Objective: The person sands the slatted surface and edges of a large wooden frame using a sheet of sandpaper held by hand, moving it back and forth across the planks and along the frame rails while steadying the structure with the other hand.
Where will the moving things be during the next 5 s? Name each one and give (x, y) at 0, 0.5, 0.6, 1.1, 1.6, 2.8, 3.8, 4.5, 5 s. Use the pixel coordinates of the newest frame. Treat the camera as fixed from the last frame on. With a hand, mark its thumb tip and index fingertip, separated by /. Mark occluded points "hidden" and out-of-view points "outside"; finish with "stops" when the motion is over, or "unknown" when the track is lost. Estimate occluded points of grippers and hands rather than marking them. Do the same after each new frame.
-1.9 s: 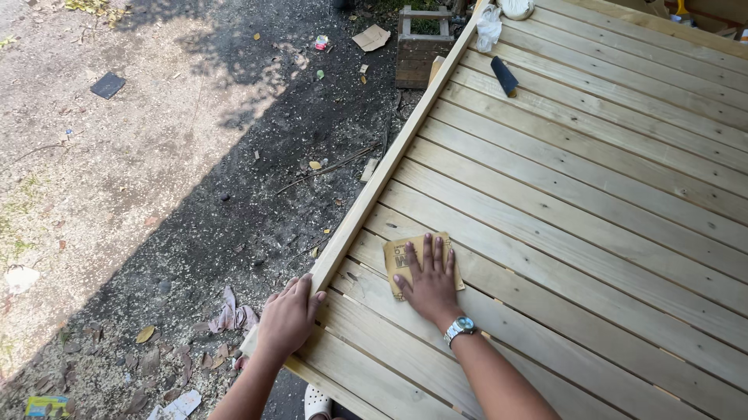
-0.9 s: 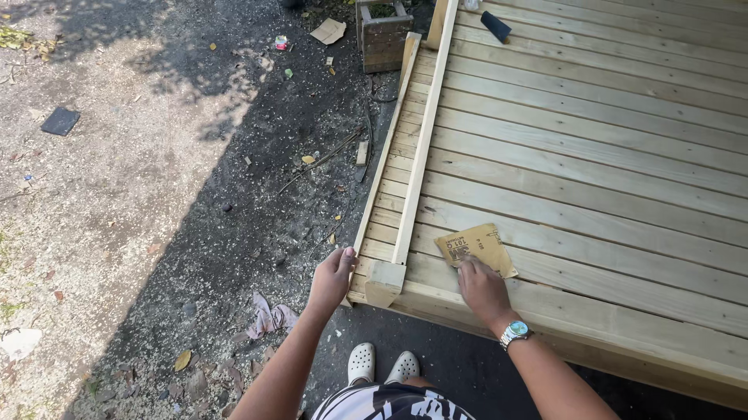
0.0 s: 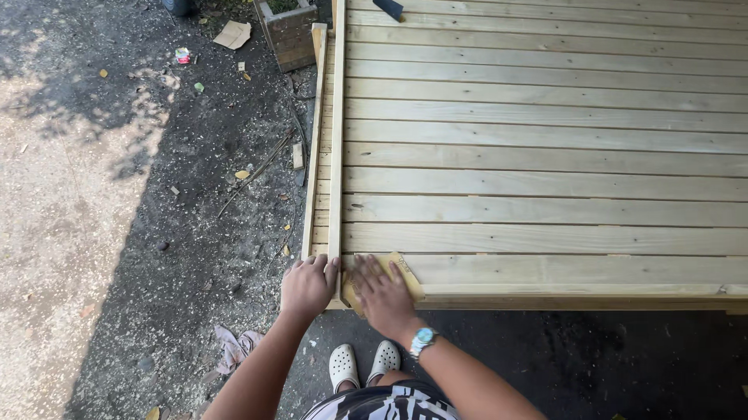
tan sheet of sandpaper: (383, 281) (503, 288) (478, 290) (463, 289) (400, 293) (384, 300) (455, 290) (635, 291) (549, 281)
left hand: (336, 259)/(325, 268) (331, 256)/(327, 266) (331, 256)/(326, 268) (331, 256)/(325, 266) (333, 255)/(327, 268) (334, 254)/(329, 266) (387, 256)/(376, 222) (524, 278)/(517, 251) (529, 273)/(524, 243)
right hand: (354, 291)/(350, 257) (474, 280)/(466, 257) (449, 279)/(444, 257) (430, 276)/(421, 264) (372, 294)/(353, 274) (339, 297)/(344, 272) (419, 285)/(409, 270) (593, 280)/(586, 264) (512, 287)/(505, 269)

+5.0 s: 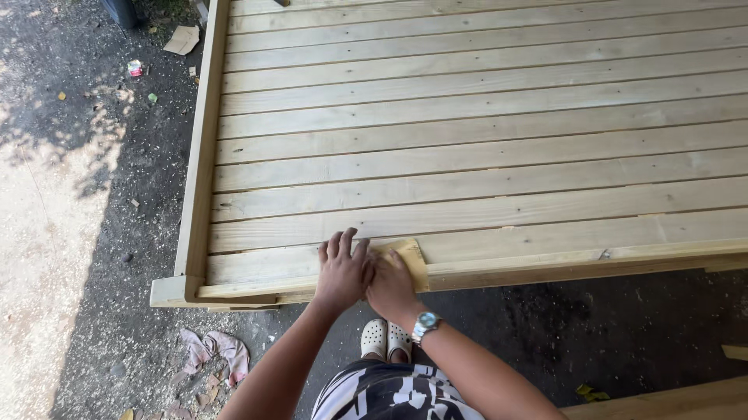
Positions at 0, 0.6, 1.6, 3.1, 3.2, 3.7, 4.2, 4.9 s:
tan sheet of sandpaper: (400, 266) (420, 265) (436, 261) (438, 267) (426, 268) (433, 267) (429, 270) (369, 271)
left hand: (375, 260)/(369, 229) (355, 264)/(348, 237) (321, 276)/(306, 252) (333, 292)/(318, 255) (336, 291)/(318, 255) (344, 289)/(326, 253) (398, 292)/(393, 251) (365, 295)/(397, 266)
right hand: (357, 276)/(356, 258) (382, 269)/(366, 247) (392, 273)/(376, 242) (396, 264)/(386, 249) (379, 264)/(369, 250) (388, 263)/(373, 248) (391, 263)/(388, 232) (399, 305)/(391, 261)

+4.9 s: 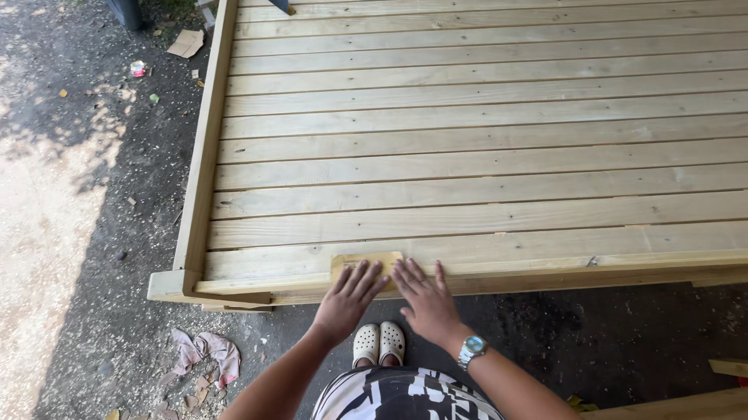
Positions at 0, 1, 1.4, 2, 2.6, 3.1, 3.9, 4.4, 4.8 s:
tan sheet of sandpaper: (366, 272) (363, 286) (371, 284) (372, 300) (314, 276) (374, 268) (418, 262) (272, 273) (417, 266)
left hand: (361, 295)/(394, 268) (383, 293)/(409, 265) (389, 291)/(415, 264) (367, 307)/(370, 287) (327, 298)/(357, 274) (379, 298)/(412, 274) (425, 295)/(450, 267) (296, 297)/(308, 258) (431, 293)/(452, 260)
right hand: (394, 306)/(388, 263) (441, 293)/(459, 240) (440, 296)/(458, 240) (443, 296)/(457, 242) (440, 297)/(455, 244) (440, 298)/(452, 243) (445, 302)/(453, 243) stops

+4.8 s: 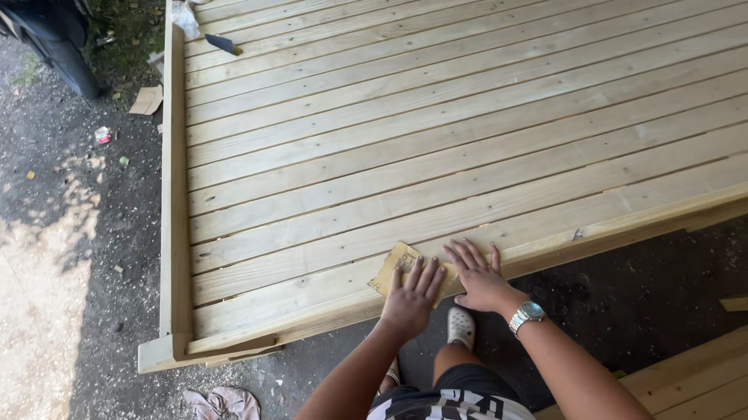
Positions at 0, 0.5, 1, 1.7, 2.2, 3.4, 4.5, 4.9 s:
tan sheet of sandpaper: (409, 274) (483, 254) (554, 253) (550, 264) (520, 276) (394, 271) (223, 306) (255, 305)
left hand: (428, 298)/(442, 261) (490, 288)/(530, 258) (555, 273)/(555, 246) (572, 291)/(558, 258) (518, 300)/(502, 273) (389, 292)/(426, 269) (257, 306)/(256, 284) (287, 299)/(294, 287)
right hand: (449, 301)/(439, 239) (586, 253)/(630, 216) (614, 252)/(622, 239) (565, 272)/(557, 267) (523, 268)/(519, 267) (543, 242)/(564, 225) (413, 255)/(421, 225) (359, 273)/(359, 236)

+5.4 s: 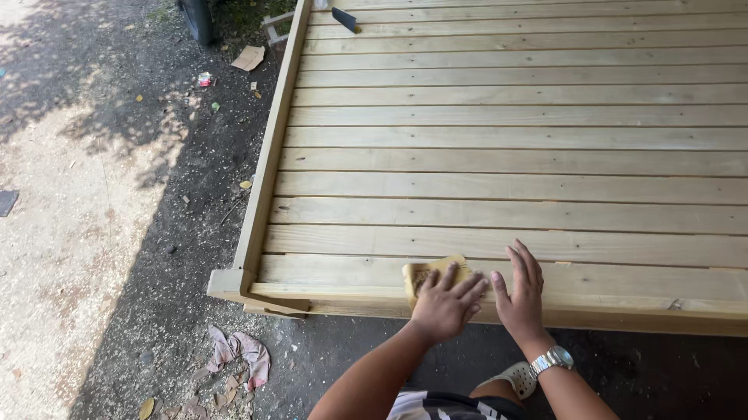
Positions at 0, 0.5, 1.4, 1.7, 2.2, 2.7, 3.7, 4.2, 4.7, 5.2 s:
tan sheet of sandpaper: (438, 285) (478, 287) (660, 294) (717, 293) outside (583, 293) (639, 290) (557, 286) (697, 297) (513, 273)
left hand: (484, 308)/(491, 278) (486, 317)/(522, 316) (673, 314)/(721, 296) (731, 314)/outside outside (623, 325)/(620, 278) (690, 368)/(693, 277) (599, 351)/(596, 272) (740, 338)/outside (556, 309)/(546, 258)
right hand: (486, 260)/(503, 232) (670, 283)/(709, 272) outside outside outside (745, 292)/outside (742, 291)/outside (737, 288)/outside (746, 291)/outside (745, 291)/outside

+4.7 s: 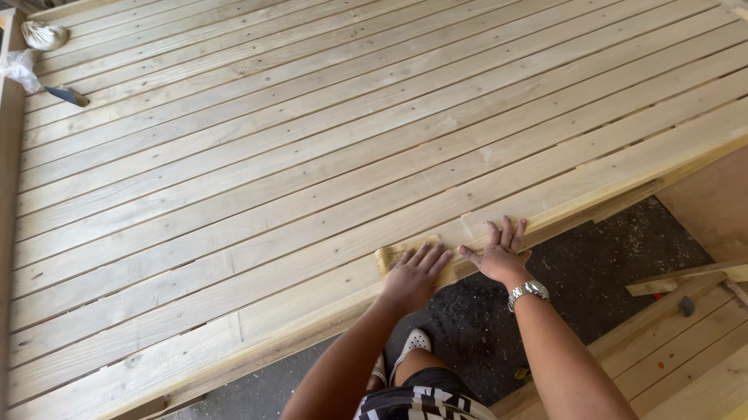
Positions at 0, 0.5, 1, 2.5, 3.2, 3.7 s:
tan sheet of sandpaper: (411, 261) (254, 311) (396, 269) (359, 279) stops
left hand: (451, 281)/(459, 237) (309, 325)/(298, 276) (440, 298)/(429, 241) (333, 248)/(301, 216) stops
right hand: (438, 243)/(486, 202) (437, 242)/(482, 205) (429, 241)/(481, 197) (361, 253)/(374, 199) stops

